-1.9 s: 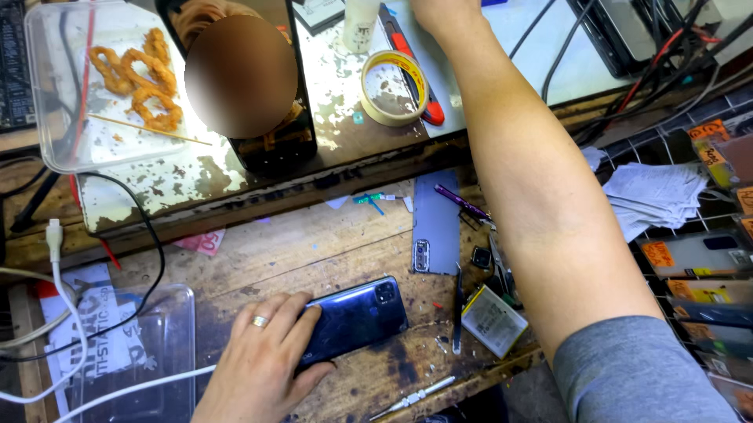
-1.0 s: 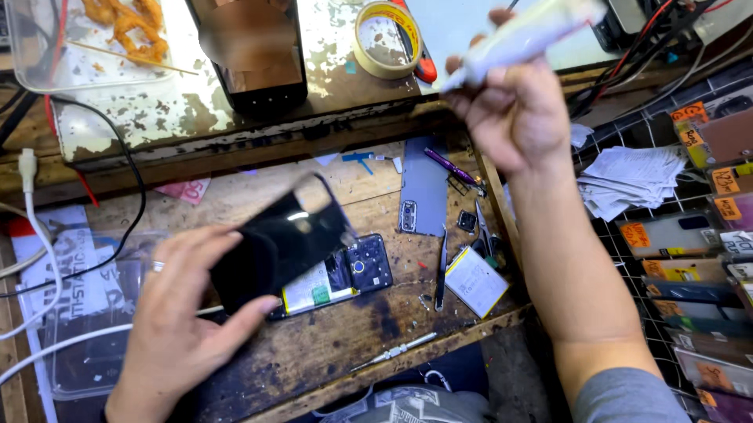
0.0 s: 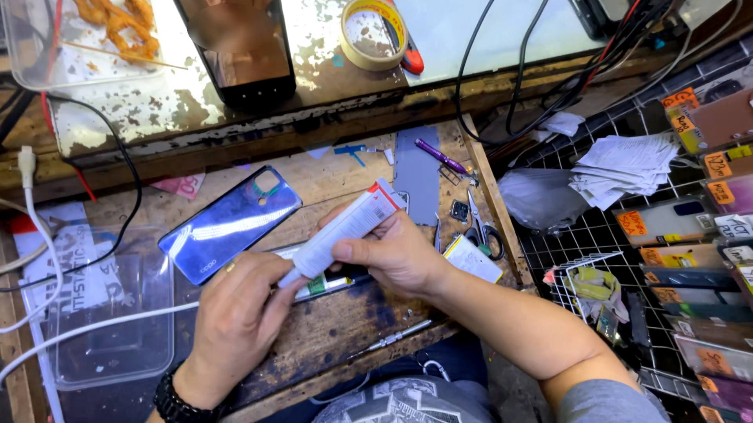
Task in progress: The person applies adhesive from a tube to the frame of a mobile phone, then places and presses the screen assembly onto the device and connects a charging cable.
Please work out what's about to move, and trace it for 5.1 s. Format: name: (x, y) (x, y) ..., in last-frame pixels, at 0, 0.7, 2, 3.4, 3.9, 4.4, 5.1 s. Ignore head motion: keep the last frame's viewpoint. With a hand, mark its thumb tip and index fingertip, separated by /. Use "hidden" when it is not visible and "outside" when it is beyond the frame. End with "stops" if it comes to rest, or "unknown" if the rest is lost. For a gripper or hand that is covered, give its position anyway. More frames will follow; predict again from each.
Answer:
white adhesive tube with red end: (346, 228) (311, 231) (296, 247) (291, 247) (289, 234) (294, 224) (311, 218)
left hand: (303, 284)/(293, 267) (198, 251)/(201, 259) (230, 281)/(221, 298) (205, 267)/(200, 271) stops
right hand: (340, 251)/(328, 229) (305, 253)/(299, 237) (290, 268)/(283, 252) (286, 267)/(278, 252) (283, 253)/(275, 235) (287, 243)/(281, 230) (303, 235)/(298, 223)

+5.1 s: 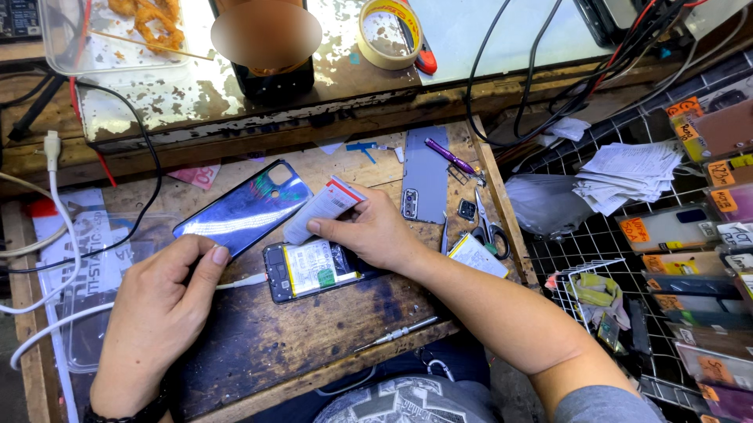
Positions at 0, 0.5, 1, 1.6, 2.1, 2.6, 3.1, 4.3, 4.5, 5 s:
white adhesive tube with red end: (322, 211) (337, 207) (353, 206) (376, 201) (398, 198) (415, 198) (432, 199) (443, 224) (445, 230) (447, 243)
right hand: (314, 228)/(309, 216) (329, 223)/(323, 213) (343, 221)/(339, 211) (367, 215)/(363, 203) (389, 213)/(387, 201) (405, 212)/(404, 202) (421, 210)/(420, 200) (435, 237)/(429, 223) (436, 244)/(431, 231) (439, 256)/(434, 243)

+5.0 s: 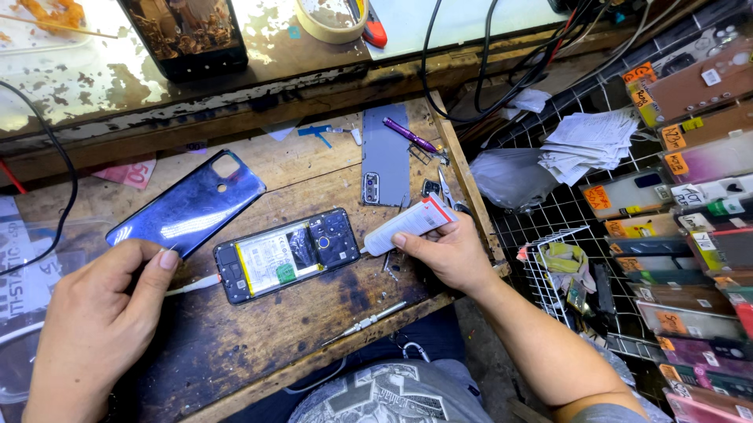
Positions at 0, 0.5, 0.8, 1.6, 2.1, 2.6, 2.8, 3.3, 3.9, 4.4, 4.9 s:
white adhesive tube with red end: (407, 226) (406, 227) (403, 229) (382, 235) (370, 239) (359, 244) (355, 243) (342, 248) (326, 253) (316, 255) (308, 255)
right hand: (399, 240)/(395, 227) (398, 242)/(395, 230) (395, 244)/(392, 232) (375, 253)/(371, 238) (364, 256)/(360, 243) (351, 261)/(349, 248) (348, 262)/(345, 249) (335, 266)/(332, 254) (318, 272)/(315, 255) (309, 274)/(303, 258) (301, 275)/(296, 258)

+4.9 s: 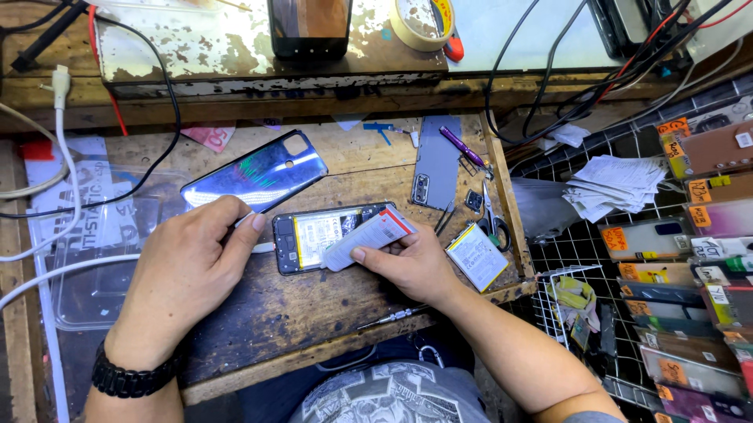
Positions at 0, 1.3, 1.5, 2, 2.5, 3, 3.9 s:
white adhesive tube with red end: (367, 239) (335, 240) (329, 239) (324, 239) (324, 229) (323, 225) (341, 203)
right hand: (358, 256)/(354, 240) (325, 258)/(319, 242) (320, 258)/(314, 242) (315, 258)/(308, 241) (315, 248)/(311, 235) (314, 244)/(310, 231) (331, 216)/(328, 204)

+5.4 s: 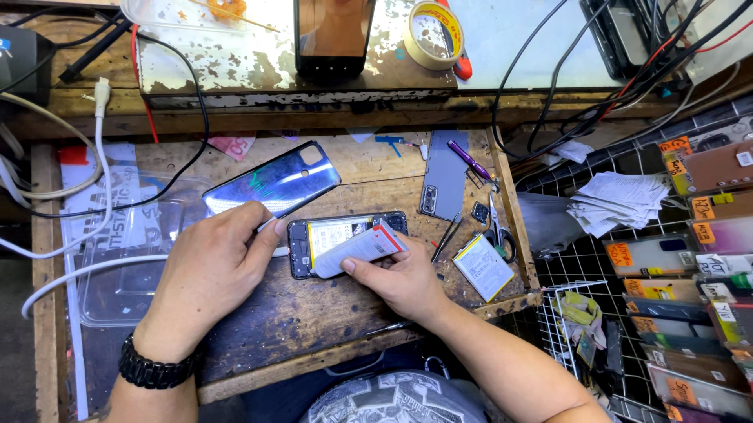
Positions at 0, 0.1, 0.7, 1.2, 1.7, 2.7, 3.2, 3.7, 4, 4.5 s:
white adhesive tube with red end: (359, 250) (359, 252) (428, 199) (432, 204) (430, 208) (431, 221) (431, 227) (430, 235) (430, 239) (464, 205)
small white tube cap: (266, 224) (267, 224) (266, 223) (263, 221) (265, 222) (266, 223) (266, 222) (266, 223) (267, 224) (304, 231)
left hand: (281, 226)/(258, 235) (282, 226)/(258, 235) (281, 223)/(261, 234) (276, 221)/(260, 228) (279, 222)/(262, 229) (281, 223)/(264, 228) (281, 222)/(264, 227) (280, 223)/(263, 229) (281, 223)/(264, 230) (315, 238)/(305, 229)
right hand: (348, 266)/(346, 252) (349, 268)/(346, 254) (418, 208)/(416, 197) (422, 212)/(421, 202) (420, 218)/(420, 208) (419, 231)/(420, 222) (419, 238)/(418, 229) (418, 246)/(416, 235) (418, 252)/(416, 240) (455, 215)/(453, 201)

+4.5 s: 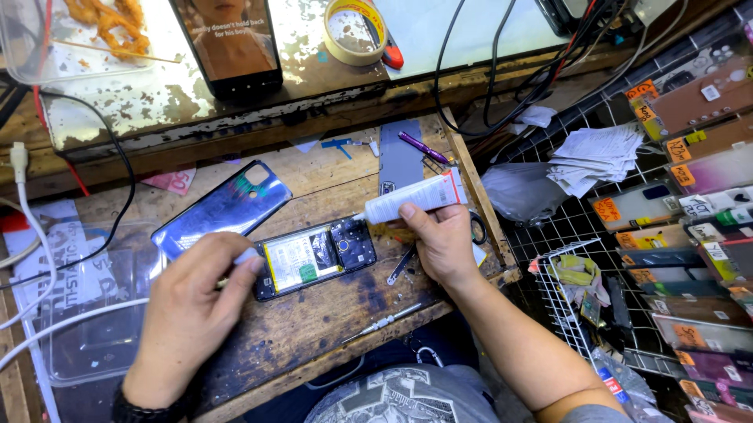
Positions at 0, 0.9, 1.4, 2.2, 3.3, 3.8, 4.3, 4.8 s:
white adhesive tube with red end: (413, 197) (424, 202) (395, 206) (393, 209) (409, 213) stops
small white tube cap: (245, 256) (320, 245) (295, 241) stops
left hand: (257, 261)/(247, 254) (332, 251)/(320, 244) (307, 244)/(294, 240) stops
right hand: (405, 209)/(403, 195) (417, 210)/(416, 195) (385, 216)/(388, 198) (383, 220)/(385, 205) (396, 222)/(396, 209) (403, 218)/(403, 208) stops

